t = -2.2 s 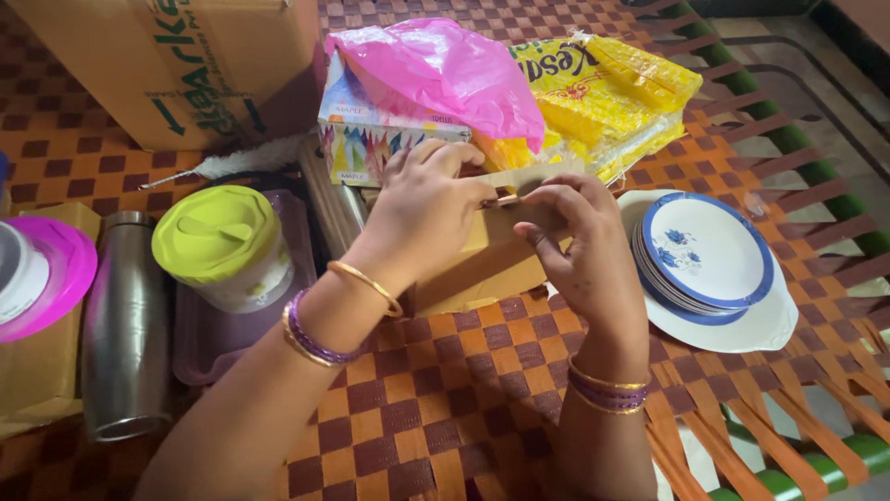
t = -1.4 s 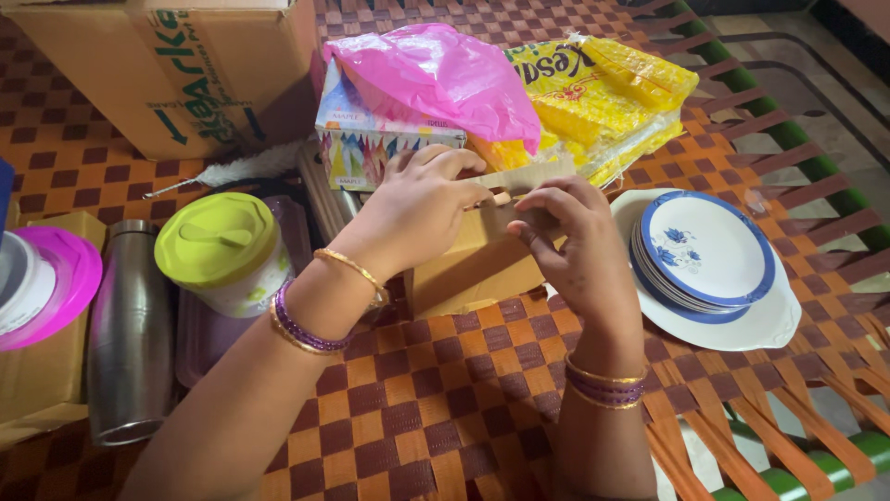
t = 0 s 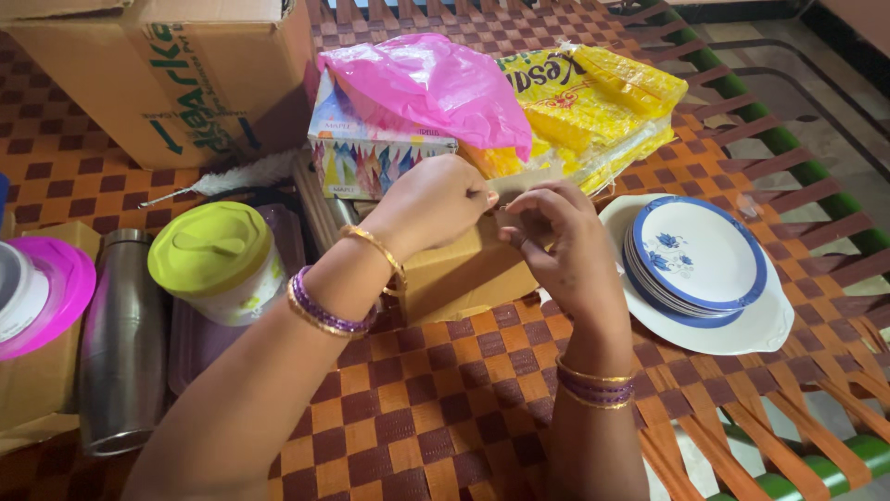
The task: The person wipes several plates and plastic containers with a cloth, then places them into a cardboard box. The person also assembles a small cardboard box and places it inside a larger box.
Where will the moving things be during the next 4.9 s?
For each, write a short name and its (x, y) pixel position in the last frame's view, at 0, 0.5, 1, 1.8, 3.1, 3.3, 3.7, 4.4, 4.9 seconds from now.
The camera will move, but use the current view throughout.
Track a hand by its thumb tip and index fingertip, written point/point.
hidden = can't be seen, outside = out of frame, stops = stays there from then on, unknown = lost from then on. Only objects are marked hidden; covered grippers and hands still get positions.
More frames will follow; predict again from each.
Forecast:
small flat cardboard box: (470, 262) (495, 261) (494, 255) (464, 258) (476, 249) (458, 247) (466, 225) (490, 244) (257, 289)
left hand: (497, 200)/(477, 208) (491, 223)/(500, 196) (488, 247)/(488, 219) (459, 261)/(388, 198) (445, 292)/(385, 210) (440, 274)/(363, 198) (432, 251)/(369, 208) (410, 301)/(387, 242) (163, 469)/outside
right hand: (502, 233)/(517, 211) (512, 229)/(555, 163) (544, 235)/(545, 204) (497, 255)/(495, 190) (511, 293)/(505, 257) (510, 280)/(513, 215) (582, 281)/(566, 180) (661, 266)/(682, 141) (433, 446)/(540, 258)

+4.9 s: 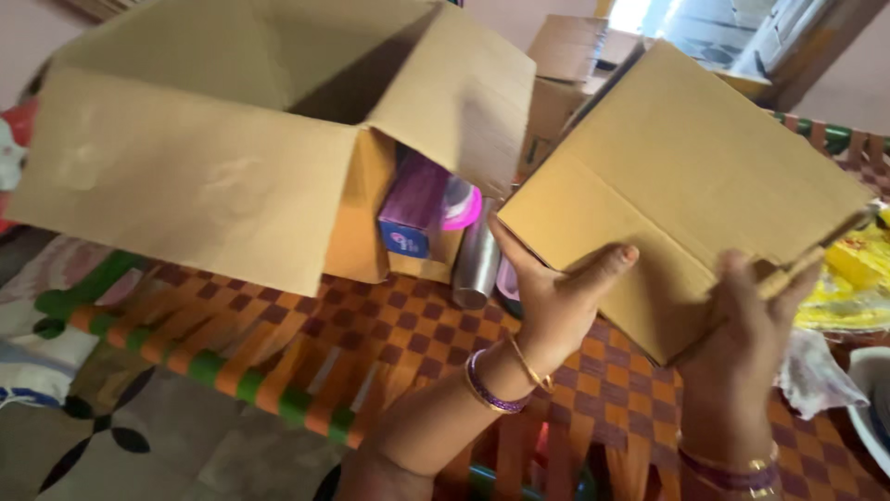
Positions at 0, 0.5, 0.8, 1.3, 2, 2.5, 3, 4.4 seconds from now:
small flat cardboard box: (681, 195) (474, 139) (377, 135) (334, 159) (356, 181) (357, 178) (356, 183) (356, 186)
left hand: (621, 249)/(528, 192) (437, 191)/(313, 141) (320, 214)/(187, 179) (264, 244)/(137, 200) (280, 259)/(183, 211) (284, 259)/(192, 213) (278, 258)/(205, 209) (288, 271)/(165, 233)
right hand: (750, 254)/(792, 216) (614, 179)/(586, 138) (527, 200)/(523, 127) (463, 234)/(508, 140) (464, 265)/(525, 163) (459, 272)/(520, 170) (471, 273)/(520, 162) (494, 272)/(515, 175)

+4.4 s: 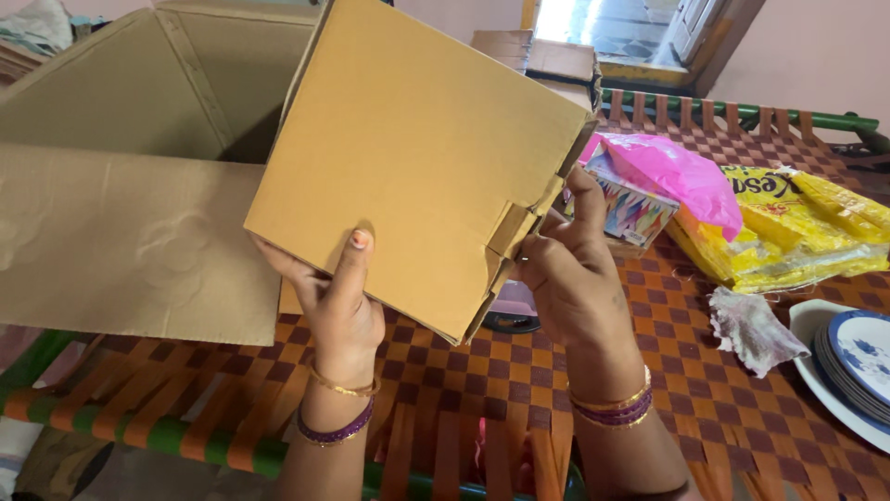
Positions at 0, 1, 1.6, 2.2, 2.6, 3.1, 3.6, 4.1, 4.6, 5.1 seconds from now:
small flat cardboard box: (420, 167) (408, 172) (406, 171) (405, 169) (401, 165) (395, 178) (394, 183) (396, 183) (399, 180) (445, 159)
left hand: (358, 239)/(257, 205) (348, 248)/(246, 218) (347, 247)/(245, 215) (351, 248)/(243, 215) (346, 250)/(236, 218) (358, 258)/(243, 237) (363, 264)/(250, 251) (368, 265)/(250, 254) (372, 262)/(248, 247) (254, 221)/(258, 178)
right hand: (537, 246)/(557, 162) (521, 241)/(544, 160) (518, 237)/(543, 158) (503, 230)/(536, 164) (501, 233)/(541, 163) (478, 207)/(527, 155) (454, 226)/(510, 158) (446, 229)/(505, 156) (460, 211)/(505, 159) (506, 199)/(518, 162)

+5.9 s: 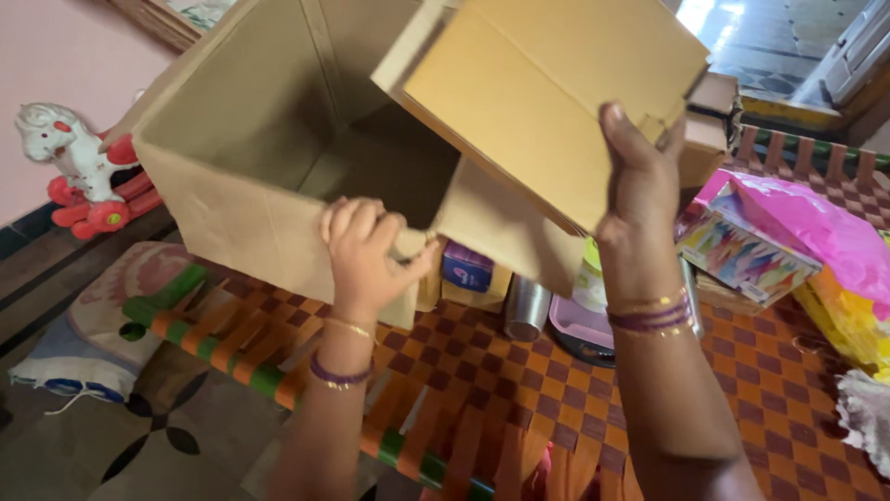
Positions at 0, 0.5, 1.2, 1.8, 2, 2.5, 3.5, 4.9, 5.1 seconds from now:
small flat cardboard box: (556, 90) (377, 73) (385, 147) (391, 196) (387, 212) (390, 225) (375, 235) hidden hidden
large open cardboard box: (341, 153) (345, 188) (382, 170) (369, 167) (364, 162) (376, 163) (303, 161) (397, 182) (415, 200)
white wiping cloth: (868, 417) (868, 417) (868, 417) (868, 417) (868, 417) (868, 417) (868, 417) (886, 407) outside
left hand: (434, 238)/(401, 229) (469, 333)/(442, 326) (459, 373)/(457, 365) (461, 370)/(454, 356) (459, 368)/(453, 353) (449, 357)/(452, 350) (414, 280)/(378, 285) (424, 170)/(386, 153) (539, 229)/(514, 208)
right hand: (609, 114)/(654, 81) (435, 73)/(500, 45) (411, 152)/(460, 122) (418, 194)/(430, 196) (413, 198)/(432, 190) (404, 228)/(392, 174) (347, 144)/(348, 94) (820, 413)/(850, 398) (824, 421)/(854, 417)

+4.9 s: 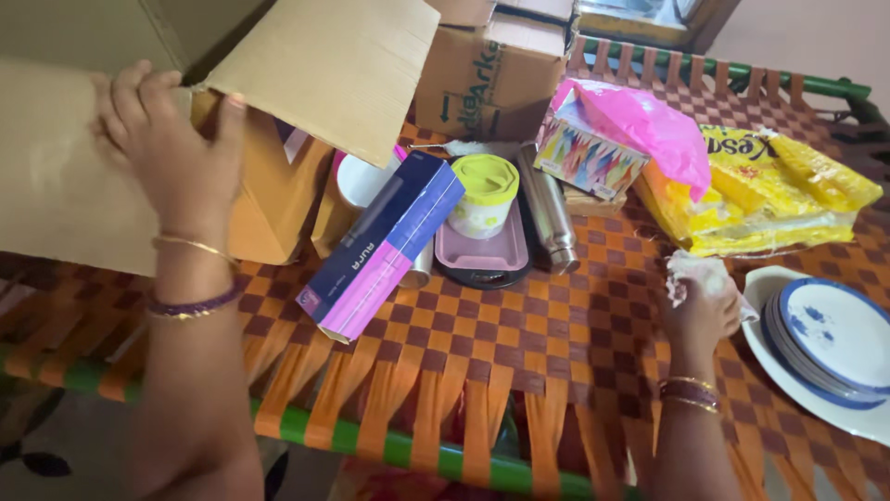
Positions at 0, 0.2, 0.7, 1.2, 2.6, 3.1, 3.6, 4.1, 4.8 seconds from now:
white wiping cloth: (702, 281) (710, 283) (624, 279) (562, 259) (602, 251) (603, 243) (547, 260) (712, 252) (707, 249)
long blue and pink box: (382, 245) (382, 245) (382, 245) (382, 245) (376, 239) (393, 224) (489, 228) (620, 255) (623, 276)
left hand: (237, 102)/(181, 84) (378, 159)/(343, 137) (539, 321)/(532, 318) (535, 336)/(528, 333) (439, 232)/(408, 191) (413, 261)/(372, 194) (491, 248)/(493, 217) (453, 240)/(437, 217) (492, 233)/(462, 176)
right hand: (663, 297)/(683, 279) (667, 302)/(687, 294) (624, 280)/(642, 273) (539, 302)/(545, 271) (595, 272)/(598, 246) (595, 266)/(602, 237) (507, 324)/(537, 257) (667, 302)/(694, 244) (658, 268)/(699, 242)

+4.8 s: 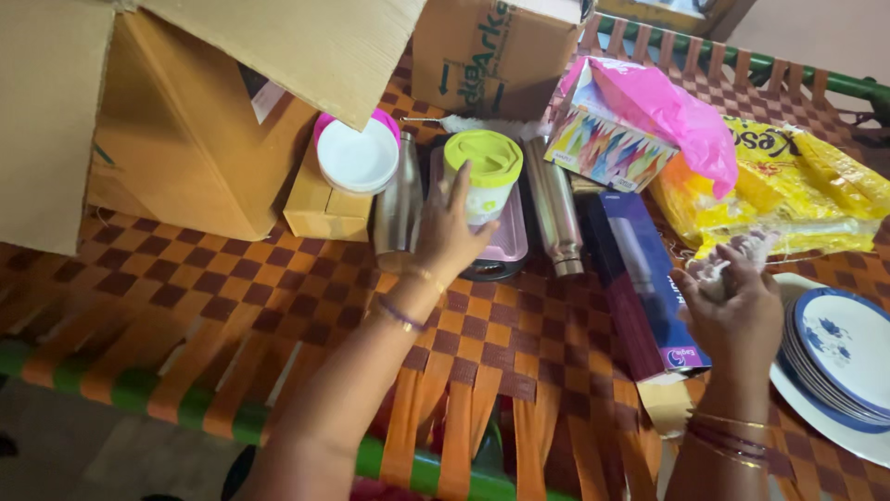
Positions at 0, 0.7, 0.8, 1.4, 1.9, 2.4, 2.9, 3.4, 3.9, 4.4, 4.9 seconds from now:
white wiping cloth: (734, 262) (715, 244) (713, 240) (758, 260) (786, 267) (633, 262) (536, 175) (581, 101) (449, 212) (587, 155) (494, 114)
round container with lime-green lid: (481, 174) (573, 177) (616, 210) (691, 245) stops
translucent pink plastic tray: (498, 225) (498, 225) (498, 225) (489, 205) (493, 191) (504, 172) (495, 176) (485, 163) (483, 139) (497, 154) (480, 154)
left hand: (494, 230)/(466, 166) (576, 222)/(546, 173) (606, 255)/(589, 197) (540, 274)/(531, 253) (509, 237)/(511, 240) (373, 168)/(397, 161) (383, 167)/(402, 166) (359, 178)/(383, 163) (346, 172)/(370, 157) (364, 166)/(385, 148) (353, 164)/(364, 152)
right hand: (674, 277)/(721, 252) (647, 266)/(706, 229) (631, 274)/(704, 219) (649, 273)/(719, 243) (686, 260)/(760, 246) (592, 270)/(609, 237) (427, 208)/(494, 133) (536, 143)/(555, 88) (409, 265)/(395, 222) (522, 186)/(554, 137) (462, 171)/(465, 108)

